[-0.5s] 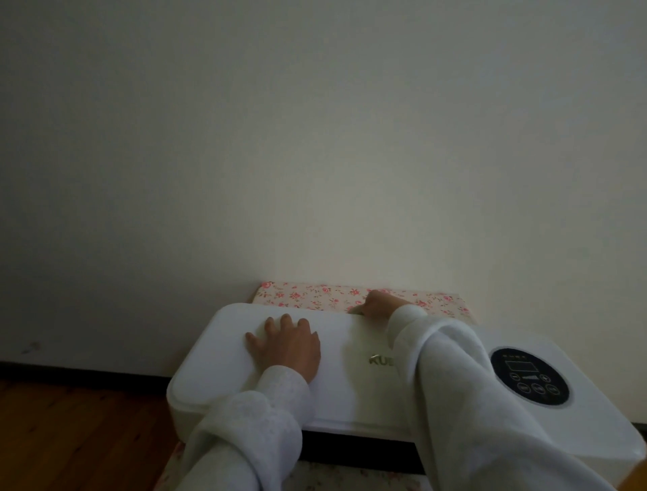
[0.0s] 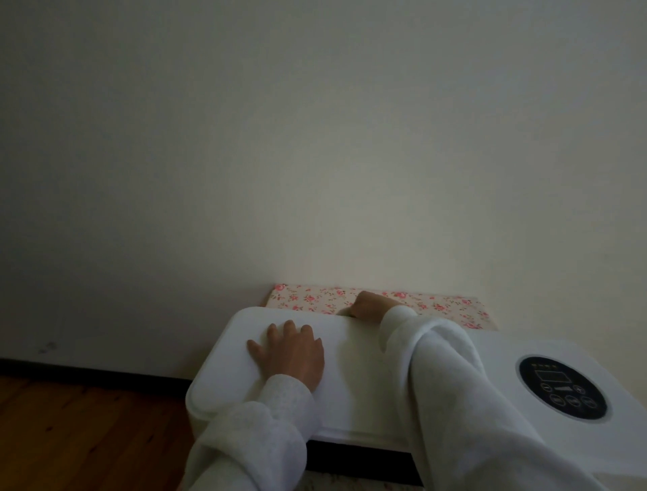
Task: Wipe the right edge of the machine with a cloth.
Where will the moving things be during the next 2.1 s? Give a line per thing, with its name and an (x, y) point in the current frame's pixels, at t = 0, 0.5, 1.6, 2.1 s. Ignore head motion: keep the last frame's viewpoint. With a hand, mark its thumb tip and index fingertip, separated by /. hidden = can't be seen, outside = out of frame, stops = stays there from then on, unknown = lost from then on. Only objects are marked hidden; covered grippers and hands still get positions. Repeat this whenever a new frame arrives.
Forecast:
left hand: (317, 335)/(308, 330) (313, 336)/(307, 331) (306, 339)/(305, 331) (294, 335)/(294, 330)
right hand: (348, 311)/(357, 316) (328, 310)/(341, 323) (304, 307)/(313, 311) (269, 302)/(258, 310)

